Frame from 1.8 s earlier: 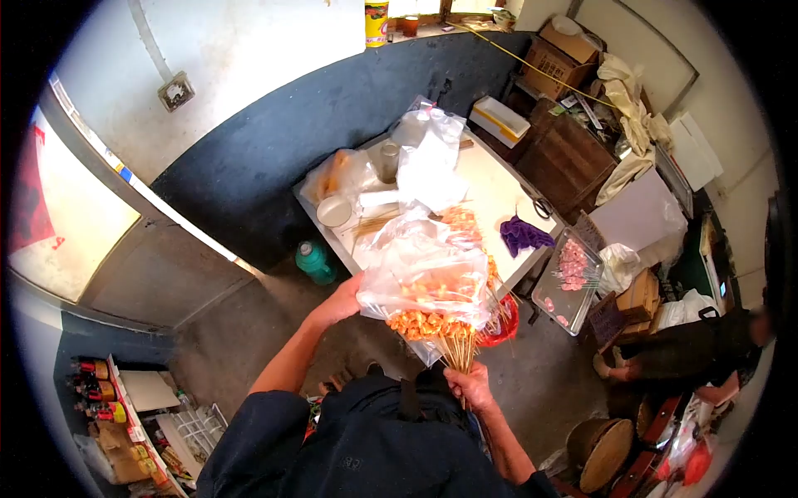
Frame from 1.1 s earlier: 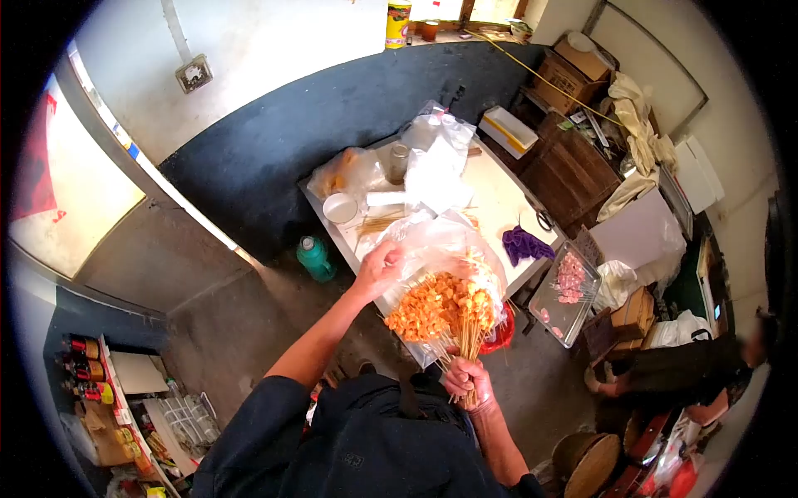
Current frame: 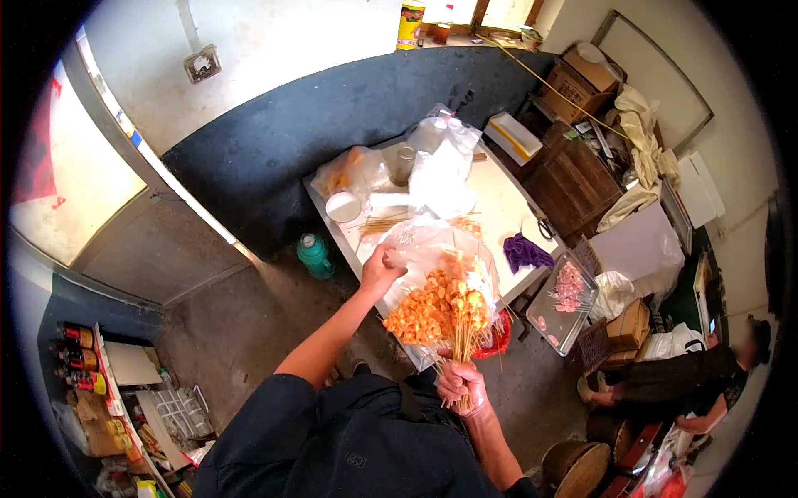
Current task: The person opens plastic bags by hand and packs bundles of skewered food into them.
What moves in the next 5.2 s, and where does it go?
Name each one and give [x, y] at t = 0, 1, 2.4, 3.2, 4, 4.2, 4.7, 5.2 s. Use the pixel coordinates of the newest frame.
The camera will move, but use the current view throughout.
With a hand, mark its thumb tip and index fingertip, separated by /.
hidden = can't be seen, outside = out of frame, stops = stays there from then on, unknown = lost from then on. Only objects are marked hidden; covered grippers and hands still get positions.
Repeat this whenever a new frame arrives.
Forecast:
bundle of orange food skewers: [466, 317] [463, 317] [450, 311] [444, 300] [404, 305] [411, 305] [414, 282] [433, 260]
clear plastic bag: [434, 264] [450, 283] [447, 307] [441, 300] [406, 296] [413, 297] [426, 285] [437, 262]
left hand: [403, 264]/[394, 252] [412, 353]/[410, 342] [437, 367]/[454, 360] [434, 351]/[434, 361] [426, 369]/[423, 374] [430, 366]/[417, 375] [431, 347]/[419, 356] [393, 303]/[390, 295]
right hand: [455, 364]/[441, 352] [446, 356]/[440, 345] [432, 359]/[435, 358] [440, 356]/[445, 354] [443, 386]/[437, 382] [453, 364]/[466, 350] [480, 336]/[478, 338] [401, 352]/[404, 348]

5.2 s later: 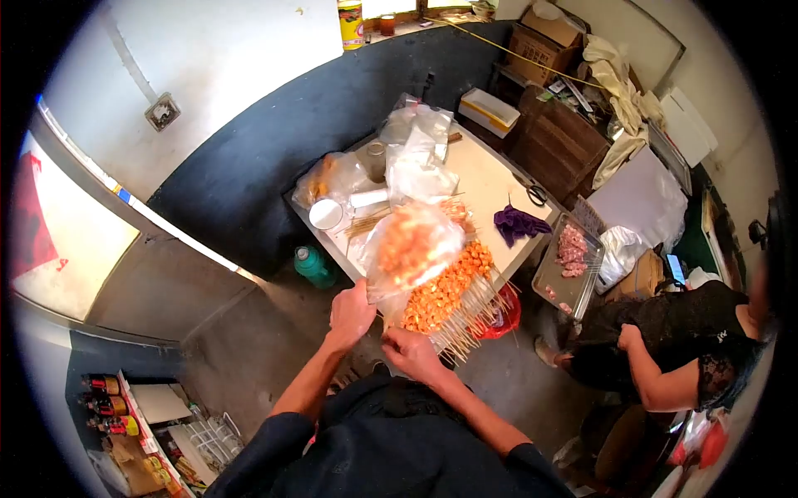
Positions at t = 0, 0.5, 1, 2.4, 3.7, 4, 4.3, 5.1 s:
bundle of orange food skewers: [405, 249] [435, 328] [425, 272] [420, 310] [395, 303] [395, 300] [390, 300] [378, 268]
clear plastic bag: [409, 250] [437, 332] [429, 268] [423, 307] [397, 301] [396, 297] [392, 299] [381, 265]
left hand: [373, 298]/[370, 291] [387, 283]/[391, 278] [417, 342]/[422, 331] [389, 351]/[398, 355] [398, 360]/[393, 366] [398, 356]/[395, 359] [392, 359]/[399, 349] [378, 336]/[372, 314]
right hand: [388, 346]/[391, 341] [424, 289]/[419, 281] [426, 340]/[422, 332] [385, 380]/[395, 379] [399, 361]/[401, 356] [396, 362]/[397, 358] [395, 363]/[390, 359] [378, 350]/[379, 358]

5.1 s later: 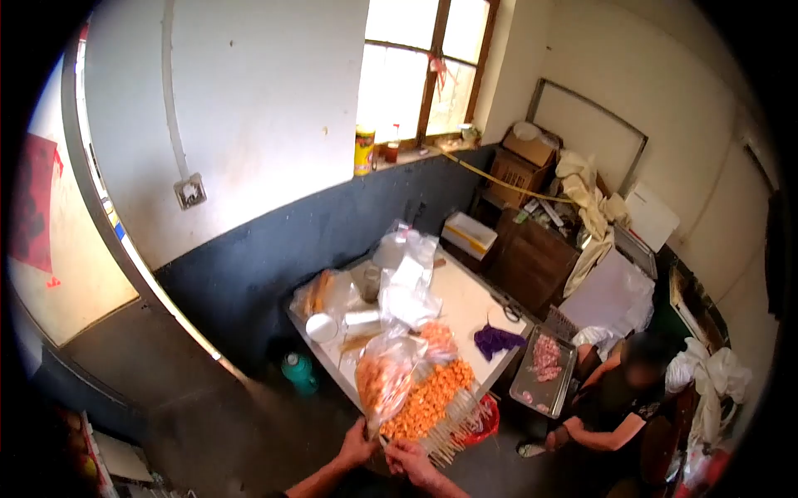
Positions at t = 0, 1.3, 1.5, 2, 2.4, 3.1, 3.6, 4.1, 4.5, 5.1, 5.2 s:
bundle of orange food skewers: [382, 382] [389, 375] [369, 366] [352, 367] [342, 367] [364, 347] [372, 343] stops
clear plastic bag: [384, 380] [392, 371] [370, 363] [353, 364] [343, 364] [366, 342] stops
clear plastic bag: [403, 349] [403, 349] [403, 349] [403, 349] [388, 352] [412, 351] [407, 380] [437, 401] [457, 418] [437, 419] [429, 425]
left hand: [381, 438]/[374, 420] [383, 402]/[374, 395] [359, 390]/[351, 388] [339, 384]/[331, 383] [330, 385]/[324, 384] [356, 367]/[351, 366] [368, 368]/[365, 364] [430, 374]/[438, 381] [443, 395]/[451, 382] [432, 396]/[442, 387] [428, 398]/[433, 395]
right hand: [385, 449]/[385, 455] [400, 418]/[394, 411] [404, 396]/[402, 395] [404, 366]/[409, 370] [410, 362]/[411, 363] [450, 372]/[449, 375] [433, 387]/[432, 387] [448, 400]/[445, 399] [466, 412]/[462, 410] [443, 411]/[440, 408] [444, 411]/[439, 406]

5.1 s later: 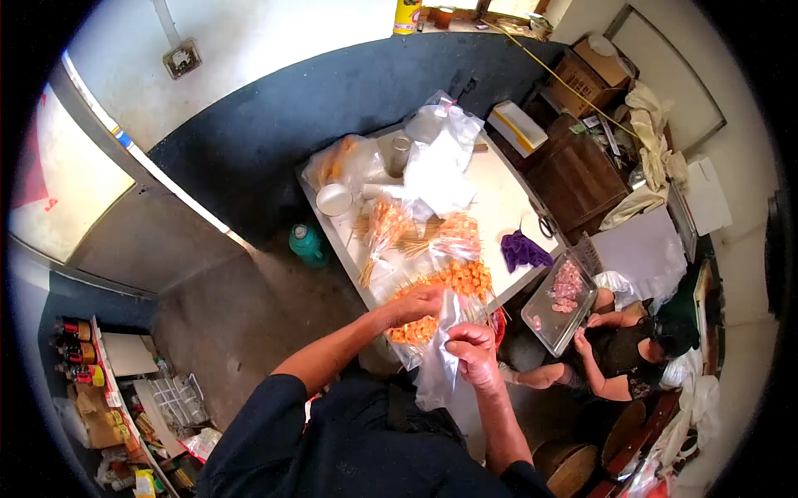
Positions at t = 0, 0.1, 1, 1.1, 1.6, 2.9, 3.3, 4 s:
clear plastic bag: [439, 354] [427, 358] [407, 344] [406, 344] [399, 338] [365, 343] [346, 333] [356, 347]
left hand: [441, 313]/[455, 304] [435, 313]/[442, 310] [392, 296]/[398, 292] [391, 294]/[396, 290] [376, 301]/[376, 300] [335, 317]/[330, 316] [286, 286]/[283, 290] [354, 316]/[344, 317]
right hand: [449, 344]/[446, 339] [450, 344]/[446, 336] [456, 341]/[454, 339] [455, 342]/[453, 340] [444, 337]/[445, 335] [398, 355]/[398, 362] [402, 370]/[407, 376] [364, 355]/[382, 336]

